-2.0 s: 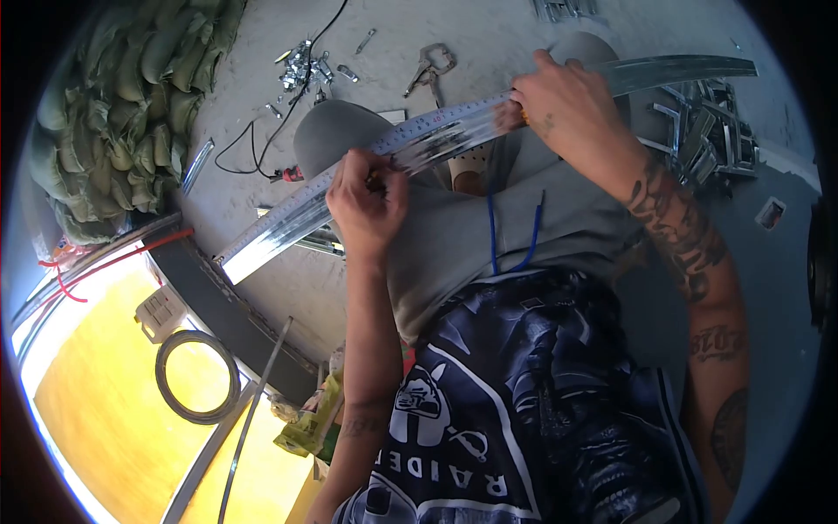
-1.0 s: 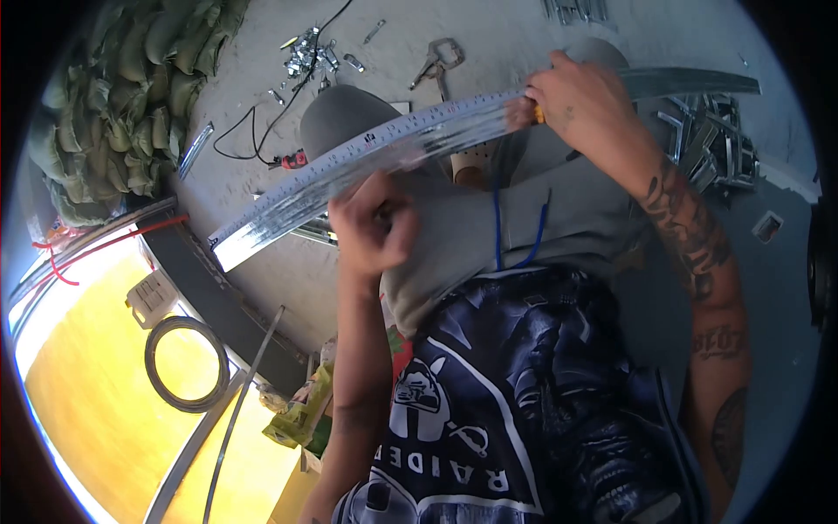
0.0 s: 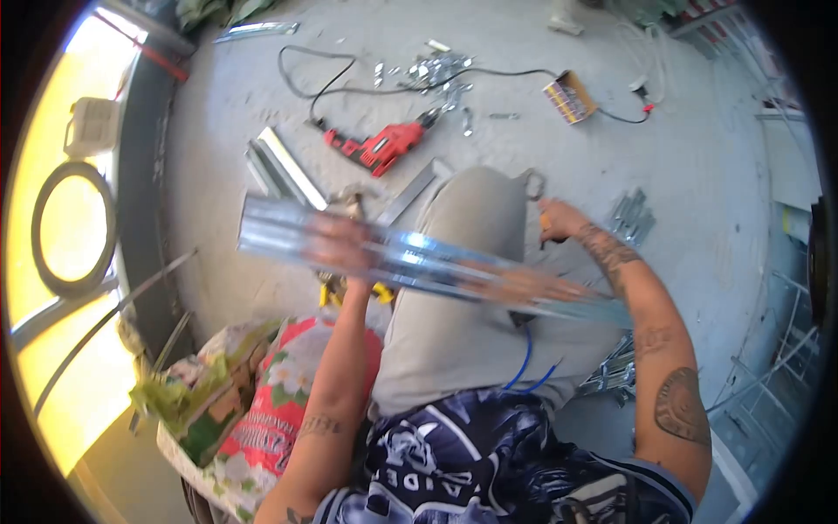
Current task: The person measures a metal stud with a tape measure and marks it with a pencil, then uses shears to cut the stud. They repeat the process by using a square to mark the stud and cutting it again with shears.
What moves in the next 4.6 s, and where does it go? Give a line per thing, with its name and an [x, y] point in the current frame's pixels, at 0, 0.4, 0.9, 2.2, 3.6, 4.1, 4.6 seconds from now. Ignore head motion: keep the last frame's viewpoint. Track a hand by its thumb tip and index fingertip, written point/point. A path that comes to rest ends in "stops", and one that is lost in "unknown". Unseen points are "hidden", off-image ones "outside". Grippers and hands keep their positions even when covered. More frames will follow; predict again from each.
long galvanized metal stud: [458, 272] [458, 272] [502, 277] [509, 231] stops
orange and black tape measure: [550, 231] [535, 214] [552, 225] stops
steel L-shaped square: [414, 191] [414, 191] [398, 191] [458, 270] [444, 256] stops
left hand: [377, 249]/[371, 240] [386, 236]/[376, 213] [366, 224]/[379, 228] [442, 350]/[441, 360] [457, 269]/[451, 256] [468, 251]/[460, 245] [453, 281]/[440, 273]
right hand: [540, 240]/[542, 208] [545, 227]/[538, 197] [557, 325]/[571, 275] [507, 277]/[509, 242] [503, 270]/[499, 237] unknown

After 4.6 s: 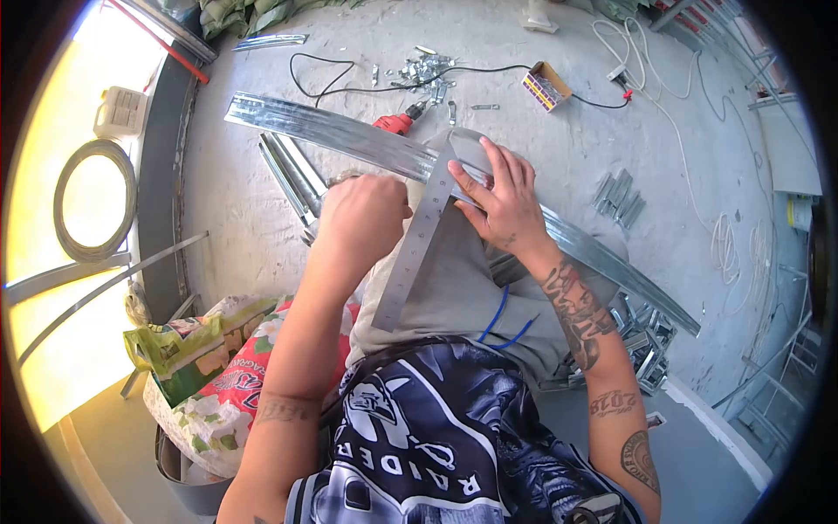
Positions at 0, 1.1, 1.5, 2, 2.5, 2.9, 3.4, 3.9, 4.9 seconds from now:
long galvanized metal stud: [478, 187] [452, 176] [443, 173] [463, 177] [487, 181] [484, 200] [479, 200] [458, 194] [447, 199]
steel L-shaped square: [422, 227] [398, 197] [398, 197] hidden hidden hidden hidden hidden hidden
yellow-handled metal shears: [314, 251] [314, 251] [314, 251] [321, 253] [336, 229] [388, 264] [395, 272] [397, 270] [377, 258]
left hand: [406, 203]/[398, 201] [369, 212]/[371, 213] [384, 211]/[372, 202] [356, 263]/[318, 273] [338, 275]/[333, 246] [375, 337]/[365, 272] [388, 348]/[368, 272] [394, 354]/[370, 275] [374, 306]/[360, 289]
right hand: [461, 205]/[450, 166] [458, 204]/[467, 156] [448, 207]/[469, 162] [456, 194]/[466, 157] [461, 177]/[482, 169] [456, 204]/[484, 187] [451, 214]/[478, 188] [444, 205]/[476, 194] [416, 212]/[451, 193]

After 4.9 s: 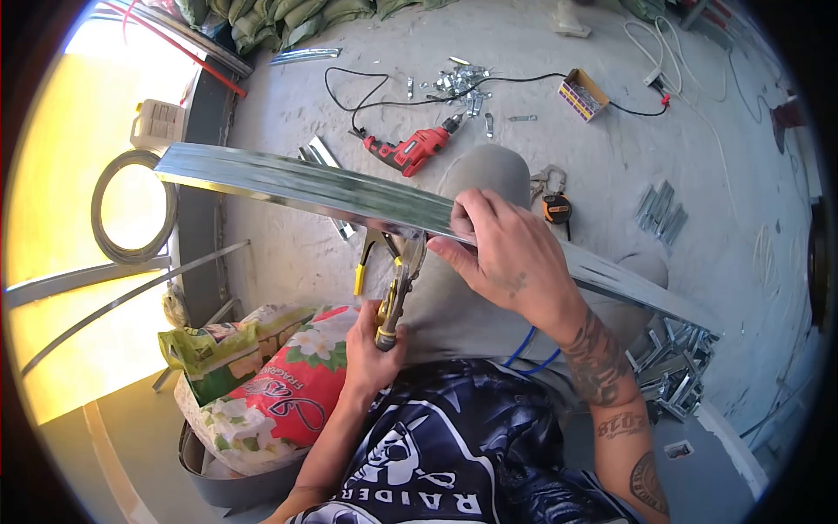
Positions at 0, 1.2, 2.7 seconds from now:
long galvanized metal stud: [471, 225] [722, 336] [522, 273]
yellow-handled metal shears: [399, 286] [406, 296] [432, 135]
left hand: [400, 329]/[386, 311] [363, 297]/[318, 259] outside
right hand: [433, 244]/[472, 222] [586, 333]/[663, 225] [475, 293]/[486, 260]

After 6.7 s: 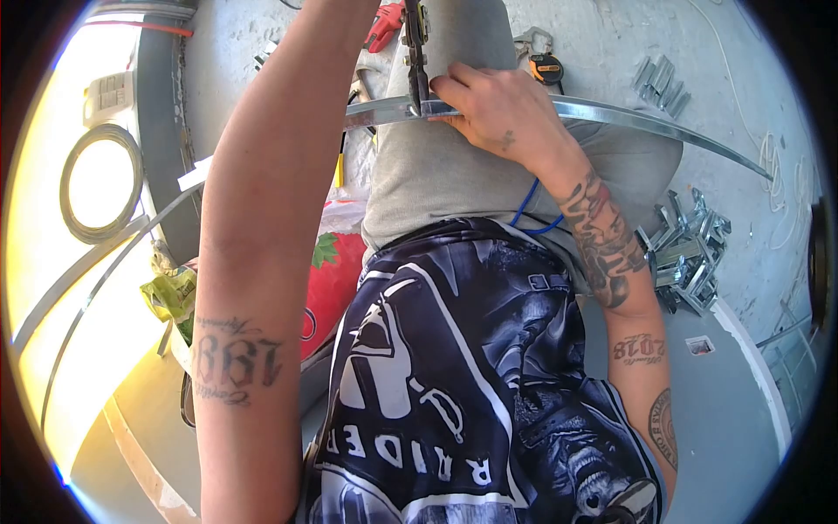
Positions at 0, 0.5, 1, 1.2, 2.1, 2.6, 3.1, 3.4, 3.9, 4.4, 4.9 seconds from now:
long galvanized metal stud: hidden [496, 76] [550, 69] [602, 86] [585, 60] [578, 47] [585, 24] [574, 40] [562, 53] stops
yellow-handled metal shears: hidden [163, 94] [203, 46] outside [411, 129] [414, 131] [425, 148] [439, 140] [445, 125] [446, 138] [450, 143]

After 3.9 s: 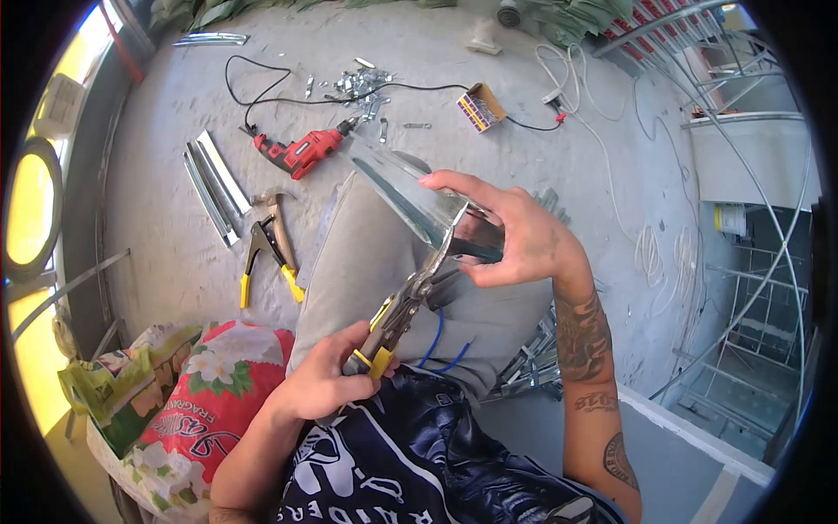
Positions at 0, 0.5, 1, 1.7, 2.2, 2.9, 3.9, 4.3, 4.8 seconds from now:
long galvanized metal stud: [487, 242] [491, 241] [493, 244] [474, 263] [489, 272] [508, 312] [458, 228] [415, 249] [389, 345]
short piece of metal stud: hidden hidden hidden hidden hidden [337, 250] [214, 180] stops
yellow-handled metal shears: [399, 308] [396, 315] [396, 317] [385, 310] [373, 294] [268, 259] [257, 273] stops
left hand: [372, 387]/[392, 357] [382, 381]/[380, 369] [384, 375]/[377, 358] [378, 362]/[367, 349] [373, 343]/[365, 340] [299, 273]/[302, 251] [276, 278]/[264, 285] [298, 251]/[277, 241] [330, 268]/[326, 257]
right hand: [474, 269]/[427, 185] [467, 269]/[417, 186] [468, 275]/[417, 195] [443, 286]/[401, 208] [424, 290]/[381, 230] [368, 371]/[329, 334] [418, 269]/[432, 216] [386, 285]/[399, 223] [469, 210]/[478, 193]

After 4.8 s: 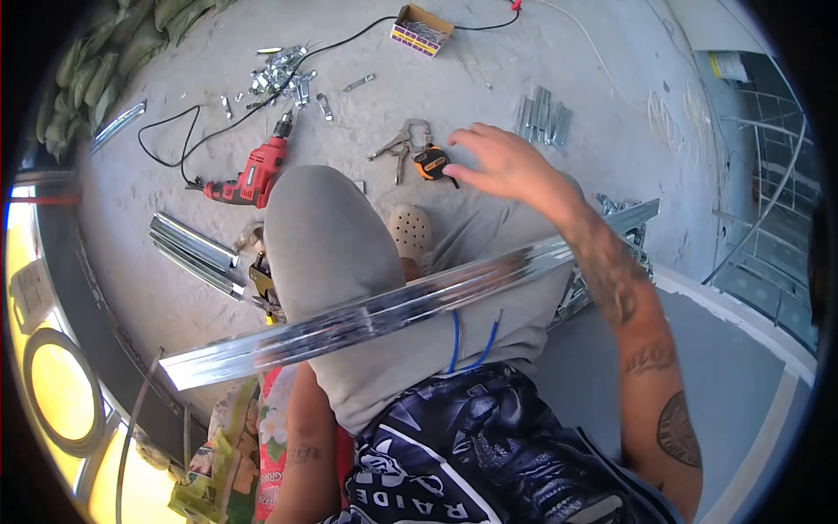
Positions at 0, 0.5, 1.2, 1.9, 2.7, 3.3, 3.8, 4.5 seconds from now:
long galvanized metal stud: [439, 293] [439, 293] [439, 293] [510, 280] [401, 276] [425, 267] [425, 267] [466, 261]
orange and black tape measure: [432, 164] [454, 162] [522, 159] [548, 397] [612, 276] [601, 267] [578, 261] [563, 256]
short orange pencil: hidden [331, 212] hidden hidden hidden hidden [229, 405] [451, 309]
left hand: [339, 277]/[330, 267] [305, 279]/[302, 274] [338, 220]/[332, 209] [175, 416]/[176, 406] [149, 418]/[154, 406] [147, 383]/[146, 359] [238, 380]/[231, 374] [447, 303]/[448, 295]
right hand: [451, 177]/[454, 148] [444, 175]/[414, 159] [548, 133]/[496, 109] [526, 422]/[526, 328] [594, 273]/[589, 236] [583, 249]/[587, 244] [572, 252]/[568, 236] [567, 245]/[565, 243]

